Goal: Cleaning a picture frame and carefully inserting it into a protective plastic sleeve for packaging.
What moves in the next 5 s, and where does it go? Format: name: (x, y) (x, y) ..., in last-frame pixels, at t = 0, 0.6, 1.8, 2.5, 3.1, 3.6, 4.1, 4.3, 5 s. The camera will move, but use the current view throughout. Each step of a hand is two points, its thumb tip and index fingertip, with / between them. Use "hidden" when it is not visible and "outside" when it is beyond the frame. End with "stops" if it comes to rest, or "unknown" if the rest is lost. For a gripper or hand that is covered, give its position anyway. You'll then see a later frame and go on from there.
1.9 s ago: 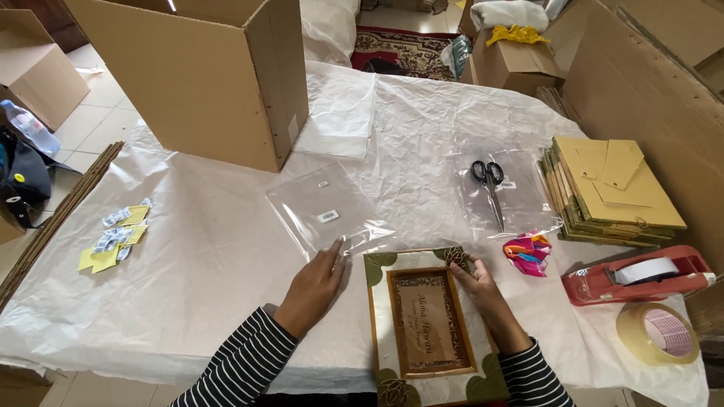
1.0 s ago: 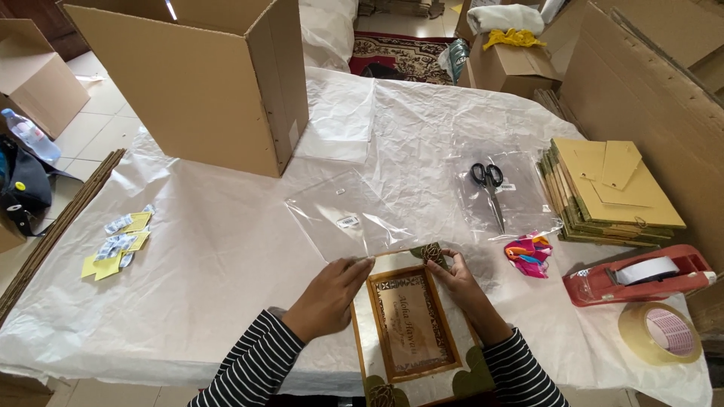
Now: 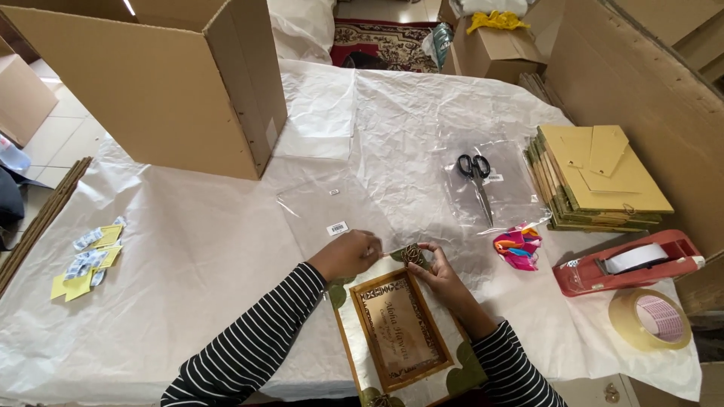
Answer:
decorated picture frame with green corners: (400, 330) (397, 332) (379, 324) (375, 326) stops
clear plastic sleeve with barcode sticker: (336, 224) (337, 220) (322, 214) stops
left hand: (380, 255)/(380, 256) (380, 251)/(380, 250) (301, 275)/(304, 255) (324, 290)/(312, 253) (326, 292)/(312, 253) stops
right hand: (410, 266)/(416, 247) (408, 267)/(412, 249) (395, 261)/(398, 244) (384, 265)/(389, 249) (381, 250)/(381, 232) (379, 249)/(380, 232) (388, 246)/(386, 238) (389, 245)/(387, 237) (394, 250)/(394, 248)

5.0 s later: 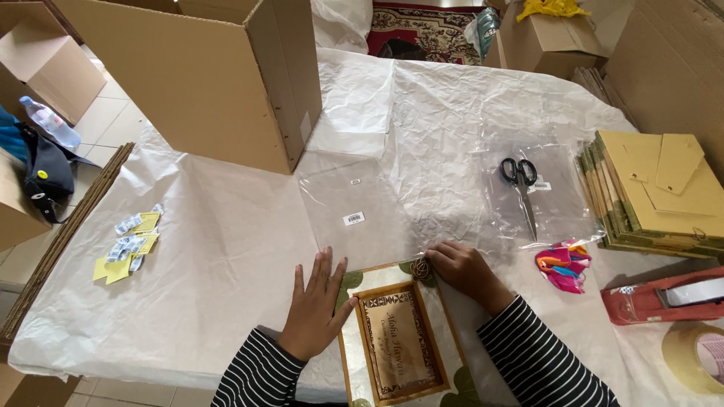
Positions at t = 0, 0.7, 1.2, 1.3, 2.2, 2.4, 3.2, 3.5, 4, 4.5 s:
left hand: (355, 299)/(344, 258) (352, 297)/(347, 259) (347, 294)/(349, 261) (346, 294)/(348, 262) (345, 293)/(348, 261) (345, 294)/(348, 261) (346, 295)/(348, 262) (348, 297)/(348, 264) (349, 299)/(349, 266) (381, 353)/(367, 296)
right hand: (426, 258)/(426, 256) (428, 257)/(431, 259) (426, 260)/(431, 262) (427, 259)/(432, 262) (418, 253)/(417, 239) (416, 255)/(414, 236) (423, 247)/(418, 236) (424, 247)/(419, 239) (422, 246)/(420, 243) (424, 249)/(422, 247)

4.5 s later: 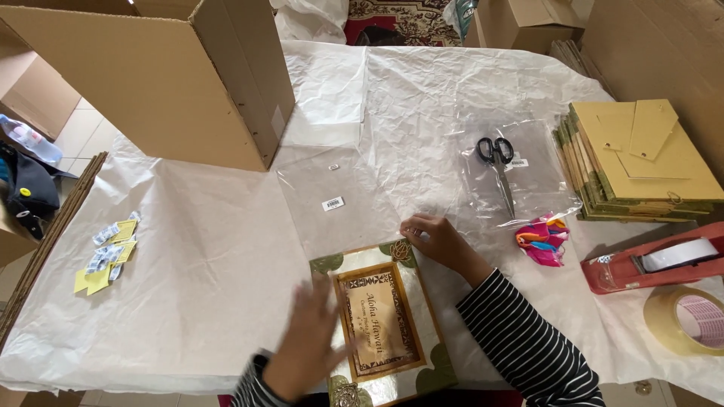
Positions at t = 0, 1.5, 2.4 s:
left hand: (365, 340)/(346, 284) (441, 405)/(451, 349) (444, 389)/(448, 349)

